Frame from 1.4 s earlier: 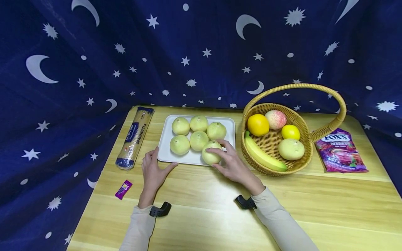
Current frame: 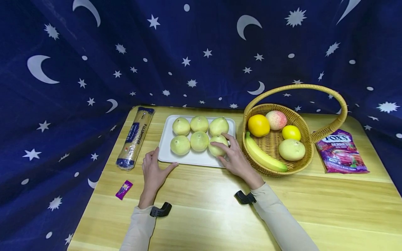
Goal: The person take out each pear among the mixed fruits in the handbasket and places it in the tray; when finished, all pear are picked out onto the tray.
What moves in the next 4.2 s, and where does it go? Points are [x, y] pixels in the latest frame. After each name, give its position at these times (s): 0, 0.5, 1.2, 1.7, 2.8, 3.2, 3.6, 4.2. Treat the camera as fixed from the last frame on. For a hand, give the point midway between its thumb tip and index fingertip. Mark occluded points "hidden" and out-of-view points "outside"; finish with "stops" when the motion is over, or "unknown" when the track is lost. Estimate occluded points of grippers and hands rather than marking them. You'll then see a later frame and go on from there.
pale green pear: [219, 128] [218, 128] [219, 128] [225, 122] stops
right hand: [219, 152] [219, 152] [219, 152] [221, 152] [220, 149] [221, 149] [226, 153] [264, 151]

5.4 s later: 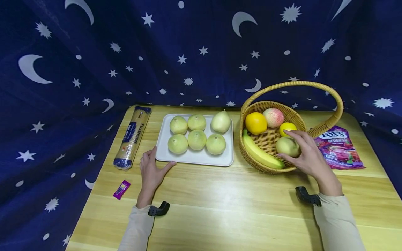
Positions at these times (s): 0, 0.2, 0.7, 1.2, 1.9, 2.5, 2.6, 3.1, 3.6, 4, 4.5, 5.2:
pale green pear: [288, 147] [288, 147] [288, 147] [288, 147] [286, 146] [282, 144] [280, 143] [259, 149] [225, 162] [213, 163] [211, 162] [210, 158]
right hand: [289, 145] [289, 145] [290, 145] [290, 145] [289, 144] [286, 144] [284, 144] [261, 151] [226, 165] [212, 166] [210, 164] [209, 161]

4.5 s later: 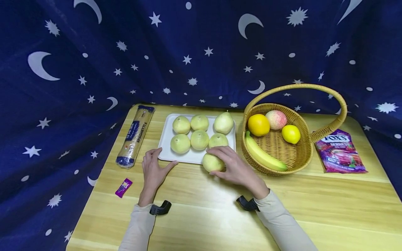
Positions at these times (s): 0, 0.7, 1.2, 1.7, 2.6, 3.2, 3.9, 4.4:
pale green pear: [214, 162] [213, 158] [212, 155] stops
right hand: [213, 165] [211, 161] [212, 157] [213, 156] [212, 156] [212, 156] [214, 135] [216, 120]

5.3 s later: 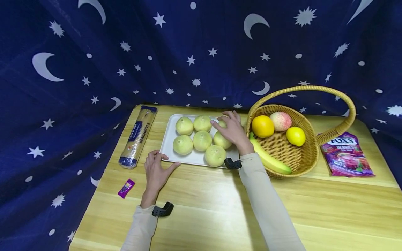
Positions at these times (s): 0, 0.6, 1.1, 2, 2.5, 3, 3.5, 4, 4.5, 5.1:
right hand: [219, 121] [221, 120] [221, 121] [220, 124] [222, 125] [223, 126] [223, 127] [223, 126] [215, 138] [211, 154]

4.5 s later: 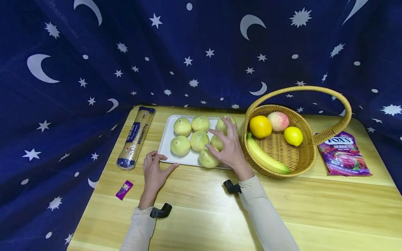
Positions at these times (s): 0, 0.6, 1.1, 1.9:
right hand: [213, 138] [209, 155] [211, 154] [214, 154]

